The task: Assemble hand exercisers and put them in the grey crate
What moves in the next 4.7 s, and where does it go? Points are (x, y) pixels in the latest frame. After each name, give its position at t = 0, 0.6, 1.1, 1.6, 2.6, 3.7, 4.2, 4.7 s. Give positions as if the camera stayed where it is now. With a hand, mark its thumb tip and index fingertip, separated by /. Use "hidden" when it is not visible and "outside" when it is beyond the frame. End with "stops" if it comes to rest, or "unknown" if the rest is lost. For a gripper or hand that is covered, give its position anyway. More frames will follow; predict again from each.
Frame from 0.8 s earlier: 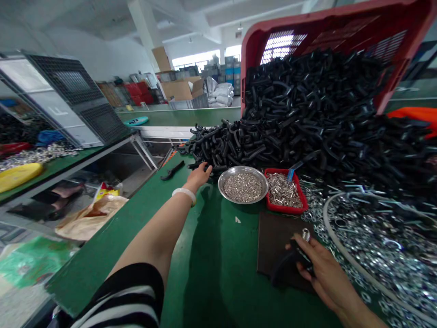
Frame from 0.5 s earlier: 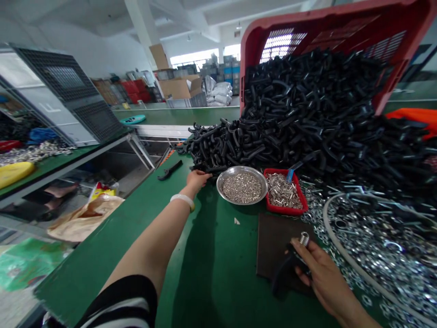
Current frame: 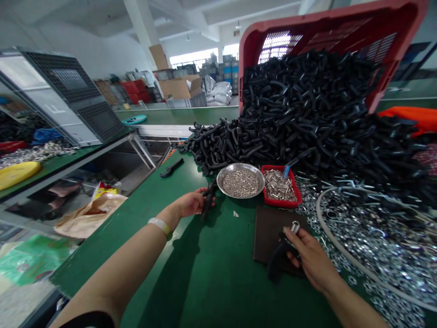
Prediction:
black exerciser handle with metal spring: (280, 251) (286, 248) (298, 257) (304, 263) (301, 224) (299, 221) (299, 221) (309, 231)
black exerciser handle: (207, 202) (249, 248) (266, 236) (275, 239) (281, 243) (271, 236) (277, 238) (273, 238)
left hand: (206, 202)/(211, 192) (260, 207)/(264, 226) (278, 219)/(280, 229) (281, 222)/(280, 250) (300, 267)/(291, 215) (278, 184)/(279, 182) (285, 226)/(281, 226) (293, 224)/(287, 221)
right hand: (284, 229)/(282, 233) (275, 223)/(275, 226) (284, 230)/(283, 231) (285, 241)/(286, 244) (292, 195)/(291, 193) (286, 181)/(284, 182) (320, 235)/(324, 245) (310, 252)/(311, 250)

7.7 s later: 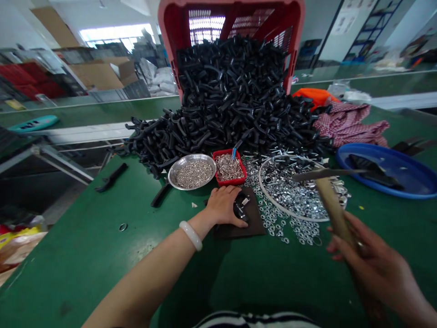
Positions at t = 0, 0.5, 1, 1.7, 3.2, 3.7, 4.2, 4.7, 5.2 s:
black exerciser handle with metal spring: (241, 197) (238, 197) (232, 199) (237, 215) (229, 218) stops
black exerciser handle: (236, 211) (234, 213) (233, 219) (224, 202) (221, 199) (221, 198) (221, 198) (221, 198) (219, 207)
wooden-handled hammer: (332, 206) (323, 206) (398, 238) (385, 233) stops
small blue-handled tool: (234, 153) (234, 153) (234, 153) (234, 153) (253, 189) (255, 189) (252, 188) (247, 186) (230, 157)
left hand: (247, 227)/(242, 189) (245, 229)/(240, 189) (239, 227)/(234, 200) (228, 192)/(222, 195) (228, 200)/(225, 188) (228, 200)/(225, 188) (228, 199)/(225, 188) (228, 199)/(225, 188) (206, 181)/(206, 175)
right hand: (337, 242)/(343, 214) (330, 234)/(335, 211) (310, 220)/(307, 203) (241, 196)/(242, 198) (242, 193)/(246, 190) (243, 193)/(247, 191) (240, 192)/(246, 190) (237, 190)/(243, 187) (233, 163)/(235, 164)

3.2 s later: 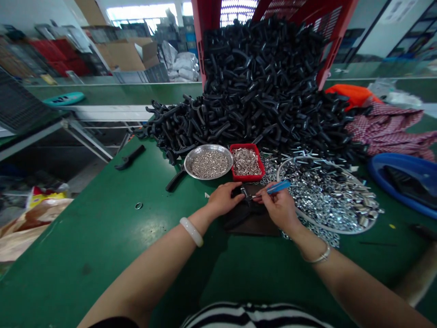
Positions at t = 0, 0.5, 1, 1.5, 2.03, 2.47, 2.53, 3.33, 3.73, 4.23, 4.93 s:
black exerciser handle: (236, 194) (236, 193) (236, 193) (236, 192) (234, 201) (234, 201) (234, 201) (234, 201) (243, 203) stops
small blue-handled tool: (276, 189) (278, 189) (275, 188) (271, 185) (250, 152) stops
left hand: (244, 196)/(241, 183) (244, 196)/(241, 184) (244, 195)/(241, 184) (244, 195)/(241, 184) (223, 173)/(223, 168) (215, 169)/(213, 168) (213, 168)/(211, 167) (221, 177)/(222, 177) (246, 196)/(246, 195) stops
right hand: (262, 191)/(266, 189) (262, 191)/(266, 190) (260, 190)/(265, 189) (257, 187)/(263, 186) (252, 159)/(254, 160) (213, 166)/(215, 165) (213, 166)/(215, 166) (231, 165)/(228, 164) (267, 194)/(262, 192) stops

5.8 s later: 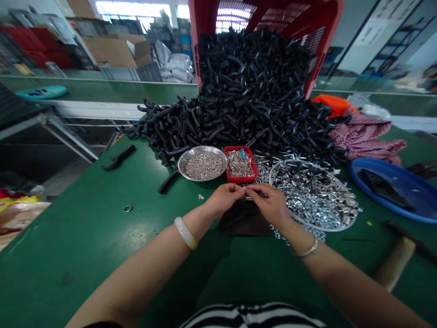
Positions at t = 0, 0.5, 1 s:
left hand: (247, 189)/(242, 194) (245, 183)/(245, 193) (232, 194)/(235, 194)
right hand: (249, 191)/(246, 188) (252, 190)/(248, 189) (247, 202)/(244, 202)

